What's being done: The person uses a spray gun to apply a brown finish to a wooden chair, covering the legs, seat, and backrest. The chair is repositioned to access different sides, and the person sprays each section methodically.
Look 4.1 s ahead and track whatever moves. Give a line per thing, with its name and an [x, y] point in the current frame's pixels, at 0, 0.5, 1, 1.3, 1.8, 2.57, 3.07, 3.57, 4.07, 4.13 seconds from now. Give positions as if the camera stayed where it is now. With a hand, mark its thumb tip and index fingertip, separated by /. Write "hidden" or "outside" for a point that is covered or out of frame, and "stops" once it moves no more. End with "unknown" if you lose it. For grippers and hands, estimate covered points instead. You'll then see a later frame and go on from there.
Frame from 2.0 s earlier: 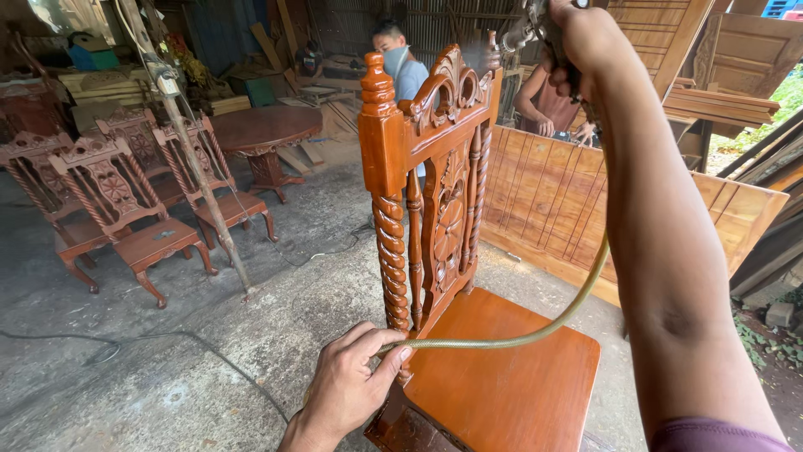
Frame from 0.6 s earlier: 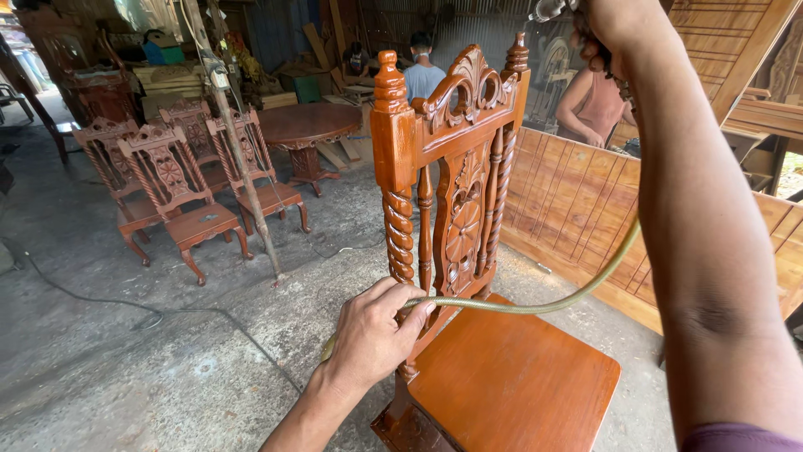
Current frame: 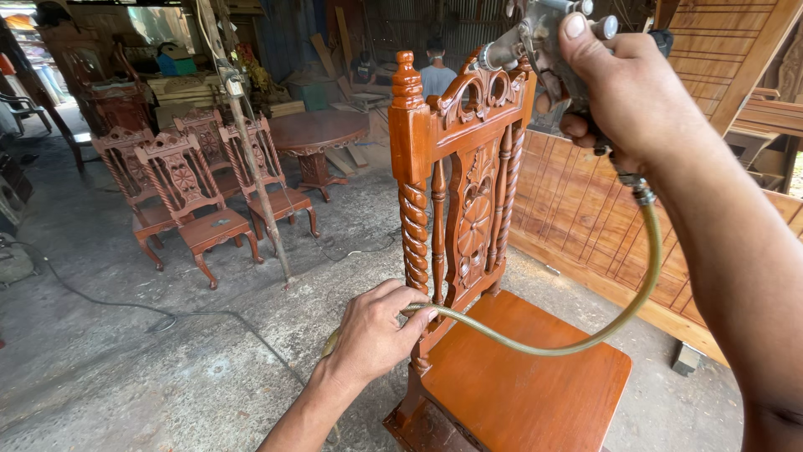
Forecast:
metal spray gun with paint cup: [546, 38] [601, 55] [509, 27] [473, 51] [703, 167] [619, 247] [596, 269] [590, 284] [695, 183] [706, 174]
yellowish air hose: [552, 352] [568, 386] [543, 334] [557, 374] outside outside outside outside outside [766, 451]
left hand: [432, 314]/[425, 304] [424, 330]/[419, 319] [432, 360]/[430, 343] [437, 446]/[430, 421] outside outside outside outside outside outside
right hand: [567, 16]/[562, 97] [631, 34]/[582, 110] [514, 27]/[514, 34] [499, 31]/[511, 79] [721, 132]/[689, 174] [642, 171]/[635, 175] [607, 288]/[611, 290] [599, 304]/[609, 301] [688, 185]/[682, 195] [697, 169]/[690, 180]

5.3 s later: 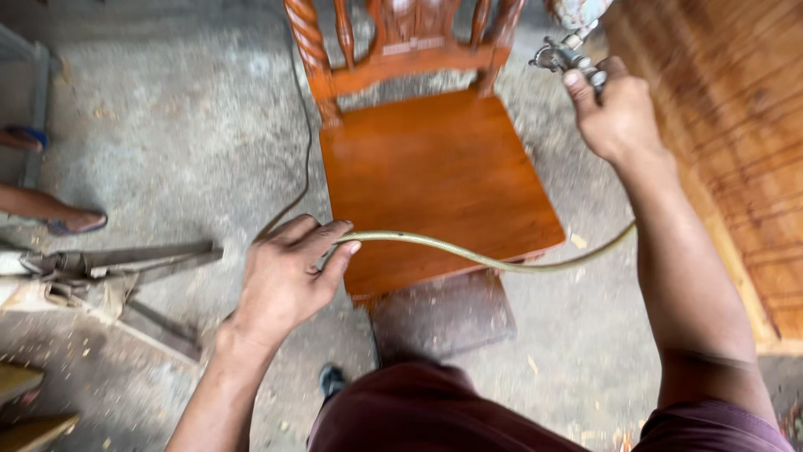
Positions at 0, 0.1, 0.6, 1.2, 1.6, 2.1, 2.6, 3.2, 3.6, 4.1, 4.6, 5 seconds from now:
metal spray gun with paint cup: [571, 55] [589, 103] [682, 283] [622, 370] [510, 336] [499, 319] [461, 317] [510, 342] [544, 344] [631, 334] [643, 299] [592, 283]
yellowish air hose: [492, 262] [490, 304] [453, 386] [439, 438] outside outside outside [436, 449] outside outside [539, 449] [546, 430]
left hand: [350, 252]/[344, 230] [339, 276]/[335, 252] [323, 311]/[322, 288] [320, 400]/[319, 384] [337, 444]/[335, 431] outside/[348, 448] outside outside/[373, 450] [382, 438]/[380, 431] outside/[397, 451] [483, 428]/[477, 426] [496, 424]/[487, 421]
right hand: [570, 82]/[599, 88] [593, 122]/[604, 136] [683, 300]/[657, 306] [621, 396]/[591, 385] [516, 352]/[501, 363] [519, 322]/[489, 339] [469, 325]/[458, 342] [493, 360]/[515, 357] [531, 370]/[542, 373] [643, 349]/[620, 358] [658, 303]/[632, 320] [598, 285]/[588, 301]

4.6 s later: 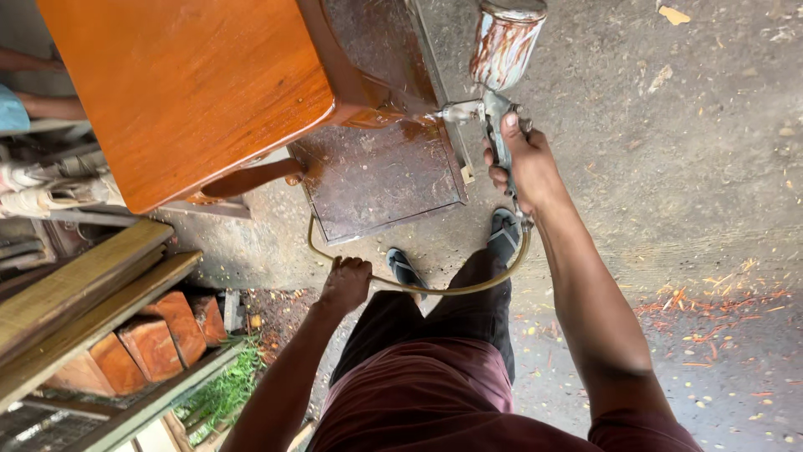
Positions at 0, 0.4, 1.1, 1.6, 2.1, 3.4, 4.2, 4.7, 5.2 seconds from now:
metal spray gun with paint cup: [497, 107] [501, 84] [523, 107] [430, 21] outside outside outside outside outside
yellowish air hose: [439, 291] [452, 273] [457, 294] [467, 243] [422, 217] [19, 226] outside outside outside
left hand: [368, 277]/[365, 276] [382, 273]/[377, 270] [371, 266]/[371, 265] [376, 269]/[372, 269] [313, 258]/[309, 251] [10, 230]/outside outside outside outside
right hand: [510, 110]/[490, 144] [507, 86]/[498, 115] [553, 127]/[516, 152] [453, 33]/[448, 67] outside outside outside outside outside

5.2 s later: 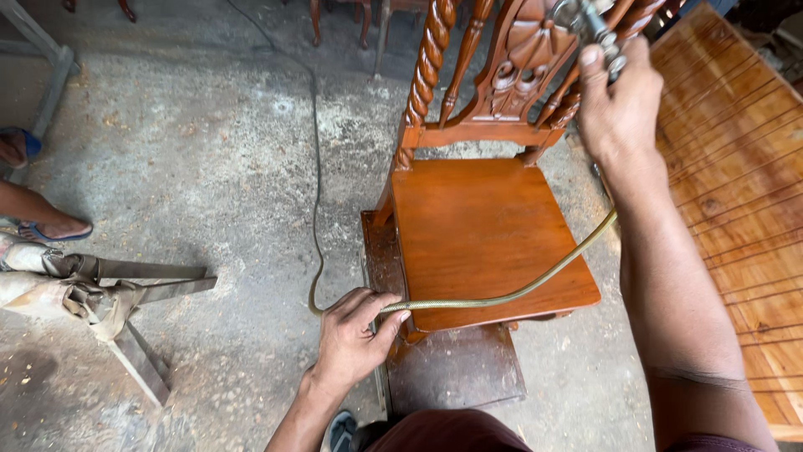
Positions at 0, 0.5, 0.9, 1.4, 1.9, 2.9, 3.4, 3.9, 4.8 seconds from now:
metal spray gun with paint cup: [595, 28] outside [555, 89] [551, 109] outside [607, 59] outside [567, 116] [667, 19]
yellowish air hose: [502, 299] [529, 274] [520, 302] [525, 307] [545, 234] [545, 279] [559, 237] [546, 300] [550, 274]
left hand: [403, 313]/[396, 298] [416, 296]/[413, 279] [425, 294]/[420, 278] [429, 292]/[424, 278] [426, 266]/[420, 251] [442, 278]/[437, 264] [438, 276]/[438, 258] [446, 279]/[446, 264] [437, 276]/[434, 260]
right hand: [585, 50]/[607, 72] outside/[648, 25] [551, 113]/[579, 126] [550, 132]/[577, 132] outside [597, 82]/[626, 98] outside [566, 138]/[592, 146] [648, 45]/[668, 61]

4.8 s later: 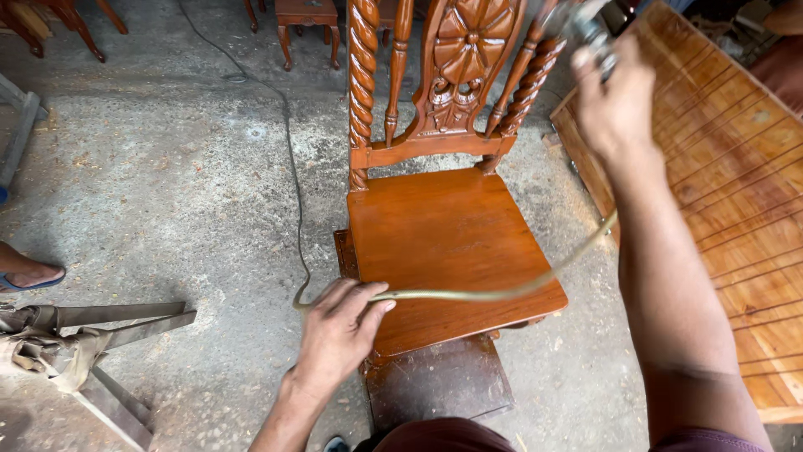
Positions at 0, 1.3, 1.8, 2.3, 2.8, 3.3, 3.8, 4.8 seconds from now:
metal spray gun with paint cup: [590, 30] [657, 24] outside [523, 122] [585, 31] outside [455, 149] [446, 71]
yellowish air hose: [502, 295] [548, 296] [571, 270] [444, 330] [409, 292] [452, 266] [504, 307] [471, 300]
left hand: [388, 306]/[384, 289] [448, 274]/[443, 251] [456, 278]/[452, 262] [350, 299]/[352, 289] [310, 284]/[321, 270] [343, 269]/[342, 250] [412, 284]/[408, 270] [379, 311]/[374, 293]
right hand: [573, 57]/[600, 69] outside/[658, 12] [652, 6]/[652, 23] [511, 140]/[536, 155] [570, 55]/[574, 85] outside/[537, 9] [464, 161]/[483, 162] [455, 101]/[469, 99]

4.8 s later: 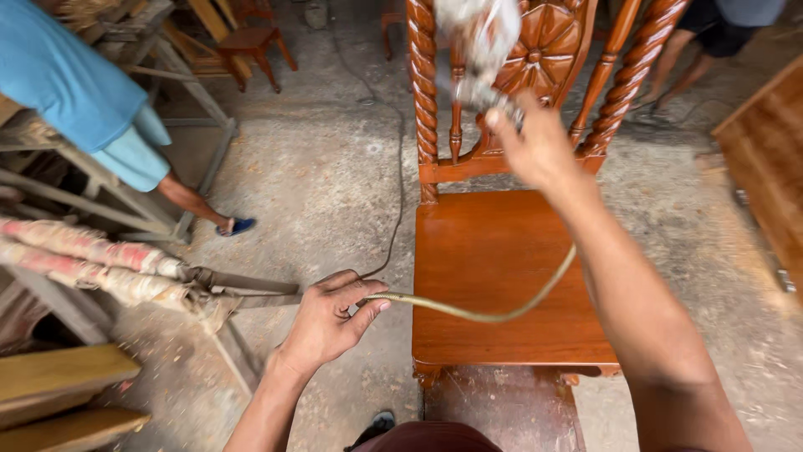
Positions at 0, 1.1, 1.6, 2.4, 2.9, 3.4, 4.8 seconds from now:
metal spray gun with paint cup: [486, 90] outside outside outside outside outside outside
yellowish air hose: [479, 316] [399, 288] [454, 243] [474, 251] [482, 233] [493, 215] [510, 196]
left hand: [384, 307]/[384, 290] [318, 232]/[319, 214] [355, 224]/[357, 207] [373, 215]/[376, 202] [372, 199]/[375, 185] [375, 194]/[379, 180] [376, 171]/[380, 160]
right hand: [490, 119]/[512, 119] outside outside outside outside outside outside

